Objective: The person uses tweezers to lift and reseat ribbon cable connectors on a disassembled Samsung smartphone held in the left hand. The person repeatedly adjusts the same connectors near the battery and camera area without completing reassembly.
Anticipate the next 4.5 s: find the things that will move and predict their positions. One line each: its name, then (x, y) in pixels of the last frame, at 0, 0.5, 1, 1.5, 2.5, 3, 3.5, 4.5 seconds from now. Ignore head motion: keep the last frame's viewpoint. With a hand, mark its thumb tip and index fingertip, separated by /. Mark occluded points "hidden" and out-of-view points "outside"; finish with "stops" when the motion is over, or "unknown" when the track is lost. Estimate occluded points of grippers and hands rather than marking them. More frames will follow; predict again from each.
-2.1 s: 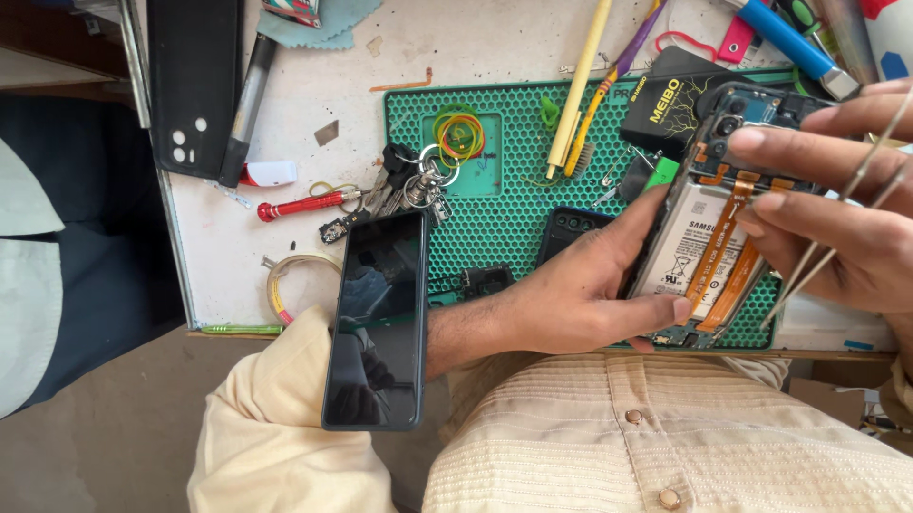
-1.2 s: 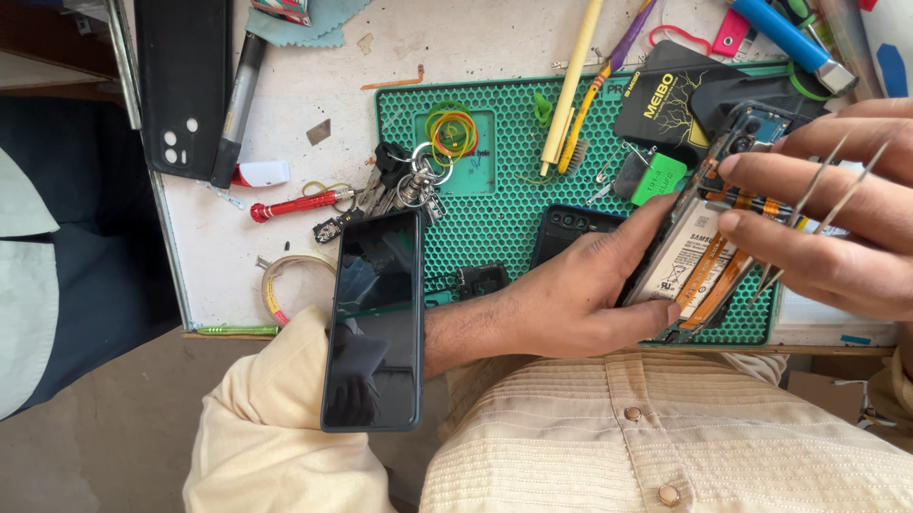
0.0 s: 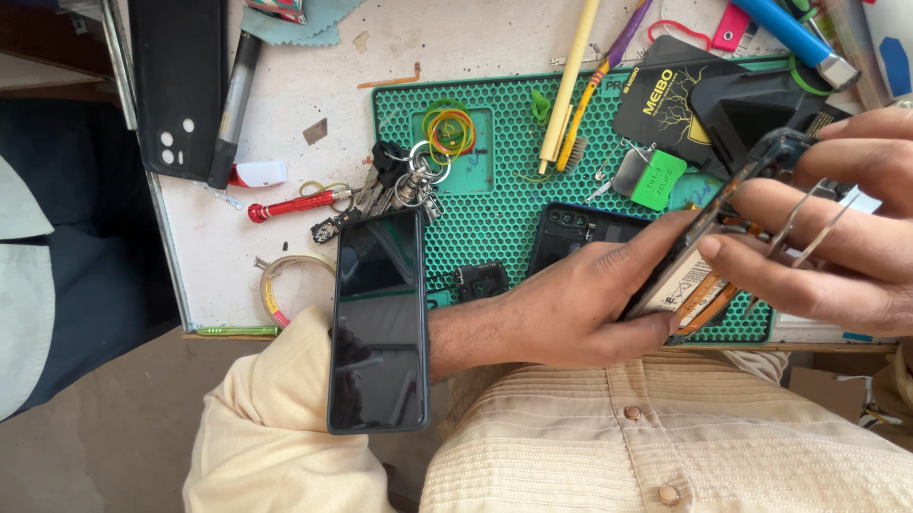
disassembled Samsung smartphone: (716, 245) (732, 188) (660, 121) (631, 118) (709, 167) (727, 180) (731, 177) (740, 198)
curved metal tweezers: (792, 242) (883, 308) (871, 230) (850, 250) (885, 272) (887, 235) (839, 238) (897, 226)
left hand: (662, 324)/(690, 196) (677, 296)/(683, 158) (628, 263)/(609, 132) (614, 234)/(588, 114) (677, 277)/(660, 183) (686, 300)/(662, 170) (685, 295)/(653, 165) (682, 291)/(674, 184)
right hand: (751, 257)/(708, 253) (857, 214)/(874, 145) (771, 225)/(777, 189) (747, 293)/(755, 240) (802, 226)/(826, 198) (786, 242)/(789, 221) (738, 278)/(753, 254) (778, 226)/(822, 188)

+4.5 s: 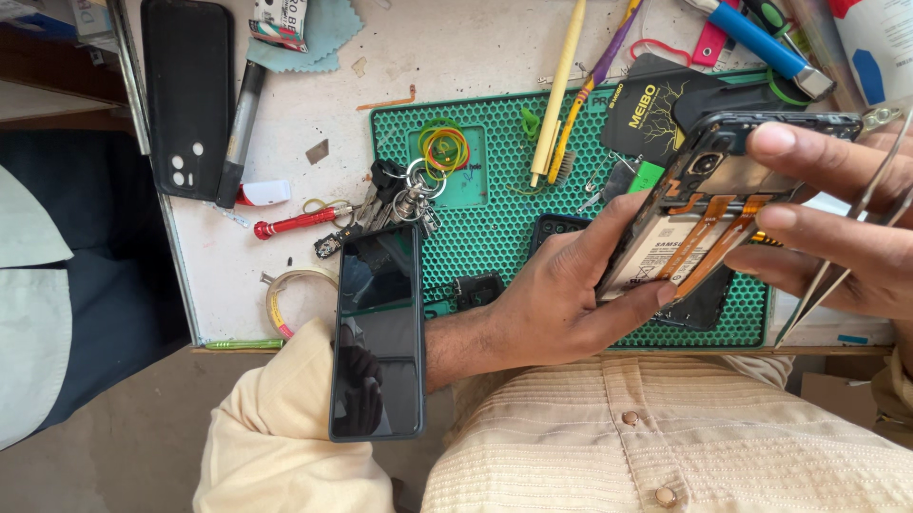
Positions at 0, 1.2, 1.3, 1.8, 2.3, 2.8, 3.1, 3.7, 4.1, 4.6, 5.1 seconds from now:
disassembled Samsung smartphone: (713, 208) (698, 206) (694, 206) (700, 207) (708, 203) (710, 207) (711, 208) (709, 204) (710, 203) (690, 183) (679, 176)
curved metal tweezers: (863, 231) (797, 209) (781, 207) (795, 203) (794, 227) (809, 228) (834, 233) (844, 231) (795, 247) (887, 266) (891, 279)
left hand: (664, 296)/(651, 195) (665, 296)/(653, 189) (663, 291)/(655, 188) (668, 294)/(665, 181) (667, 296)/(662, 178) (668, 298)/(665, 181) (669, 297)/(663, 185) (669, 295)/(658, 183) (665, 296)/(664, 178) (663, 284)/(649, 197) (662, 284)/(645, 181)
right hand: (756, 232)/(790, 197) (717, 234)/(732, 198) (705, 236)/(722, 187) (700, 244)/(723, 189) (715, 256)/(724, 214) (733, 248)/(746, 214) (744, 259)/(751, 224) (743, 232)/(753, 195) (732, 268)/(727, 235) (806, 197)/(807, 148) (831, 193)/(825, 167)

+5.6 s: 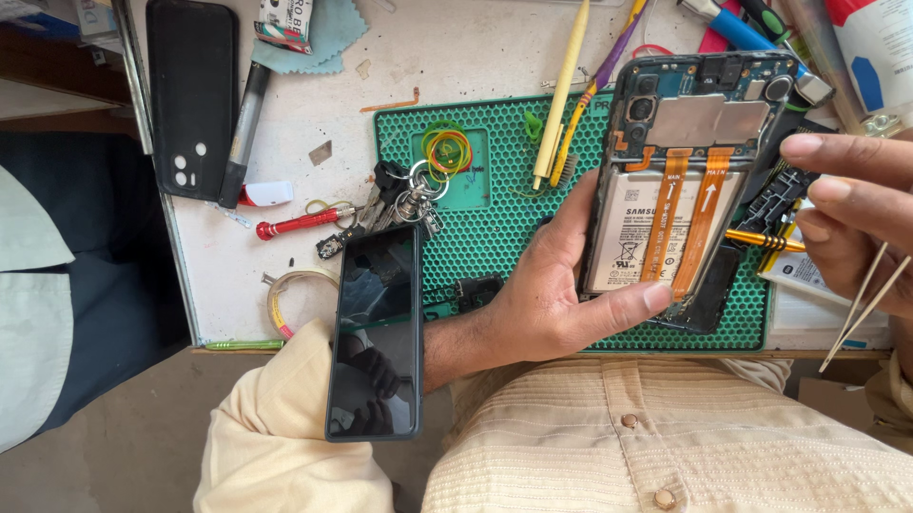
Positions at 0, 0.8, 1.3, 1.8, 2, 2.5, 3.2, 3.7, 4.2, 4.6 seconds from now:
disassembled Samsung smartphone: (682, 182) (601, 143) (604, 151) (578, 138) (574, 135) (575, 135) (572, 129) stops
curved metal tweezers: (887, 271) (864, 255) (822, 205) (803, 263) (782, 272) (788, 261) (782, 273) (780, 274) (755, 266) (753, 267)
left hand: (661, 298)/(645, 190) (611, 276)/(564, 145) (596, 257)/(577, 143) (586, 236)/(550, 136) (583, 234)/(547, 138) (584, 236)/(547, 136) (584, 233)/(547, 133) stops
right hand: (821, 199)/(834, 183) (787, 216)/(770, 199) (779, 240)/(781, 179) (767, 267)/(777, 249) (749, 280)/(733, 258) (758, 270)/(748, 246) (747, 281)/(739, 264) (729, 278)/(736, 274) (724, 286)/(730, 282) (732, 299)/(729, 286)

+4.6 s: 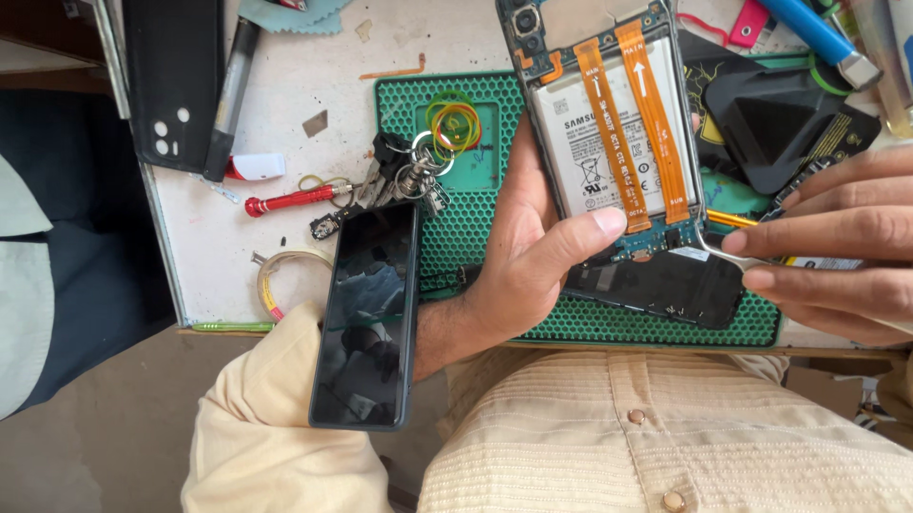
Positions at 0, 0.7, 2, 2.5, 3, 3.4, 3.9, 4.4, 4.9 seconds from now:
disassembled Samsung smartphone: (601, 105) (603, 105) (611, 103) (610, 103) (613, 104) (612, 102) (613, 100) (617, 104) (633, 111)
curved metal tweezers: (785, 266) (813, 245) (828, 251) (825, 250) (818, 248) (813, 248) (828, 249) (797, 224) (801, 235)
left hand: (606, 221)/(571, 106) (608, 221)/(572, 106) (613, 220)/(572, 103) (615, 224)/(578, 108) (605, 225)/(567, 102) (613, 215)/(569, 94) (617, 215)/(570, 93) (615, 220)/(577, 100) (626, 231)/(591, 107)
right hand: (756, 299)/(759, 286) (790, 248)/(783, 241) (807, 260)/(800, 246) (807, 250)/(784, 249) (786, 257)/(782, 243) (776, 262)/(770, 251) (795, 267)/(790, 248) (724, 272)/(705, 231) (762, 277)/(716, 247)

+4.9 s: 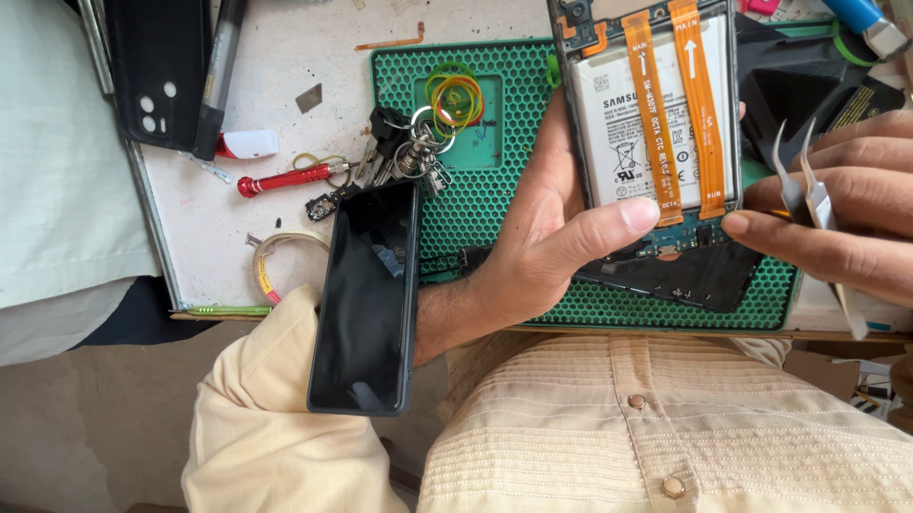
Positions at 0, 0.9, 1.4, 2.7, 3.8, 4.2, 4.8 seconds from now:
disassembled Samsung smartphone: (649, 91) (649, 92) (653, 93) (664, 105) (713, 142) (712, 147) (644, 100)
curved metal tweezers: (816, 222) (834, 224) (824, 228) (835, 216) (859, 189) (897, 264) (818, 236)
left hand: (637, 219)/(603, 85) (635, 217)/(599, 81) (634, 219)/(603, 86) (644, 226)/(621, 86) (670, 251)/(658, 124) (670, 251)/(659, 128) (630, 206)/(596, 91)
right hand: (771, 265)/(727, 235) (765, 270)/(742, 240) (774, 275)/(738, 248) (751, 273)/(738, 232) (760, 255)/(759, 187) (829, 193)/(843, 130) (751, 277)/(724, 253)

